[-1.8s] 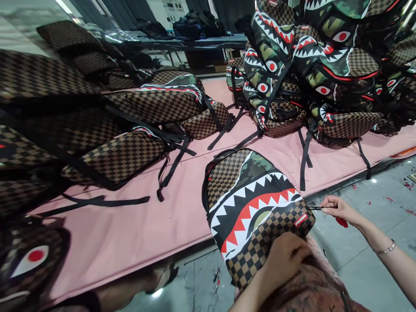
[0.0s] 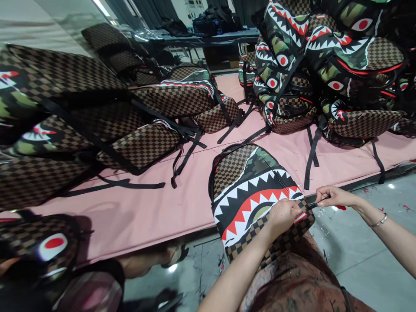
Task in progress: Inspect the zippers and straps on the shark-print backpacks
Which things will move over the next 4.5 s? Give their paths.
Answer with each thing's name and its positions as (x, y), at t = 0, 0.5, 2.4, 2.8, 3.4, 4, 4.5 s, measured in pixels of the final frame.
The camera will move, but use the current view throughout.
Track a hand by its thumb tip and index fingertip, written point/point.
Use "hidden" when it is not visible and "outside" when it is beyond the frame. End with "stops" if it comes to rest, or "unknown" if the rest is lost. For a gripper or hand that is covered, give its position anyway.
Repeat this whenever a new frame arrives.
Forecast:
shark-print checkered backpack: (259, 206) (259, 207) (273, 183) (283, 184) (284, 184) (285, 187) (287, 187)
small red-and-black thread snips: (320, 202) (314, 206) hidden hidden (283, 216) stops
right hand: (318, 207)/(319, 205) (310, 213)/(310, 210) (310, 172)/(300, 164) (281, 218)/(274, 215) (278, 219)/(278, 213) (275, 218)/(272, 212) (275, 217)/(271, 214)

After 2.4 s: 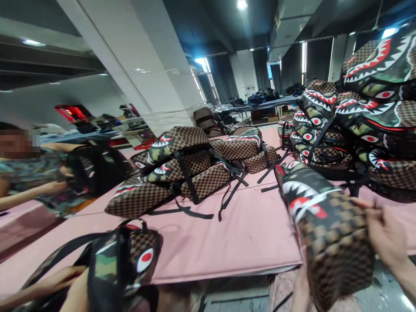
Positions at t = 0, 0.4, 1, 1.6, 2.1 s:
shark-print checkered backpack: (325, 227) (331, 232) (332, 231) (334, 235) (337, 235)
right hand: (363, 220)/(350, 211) (333, 273)/(324, 268) (331, 275)/(329, 267) (328, 271)/(323, 264) (327, 269)/(322, 265)

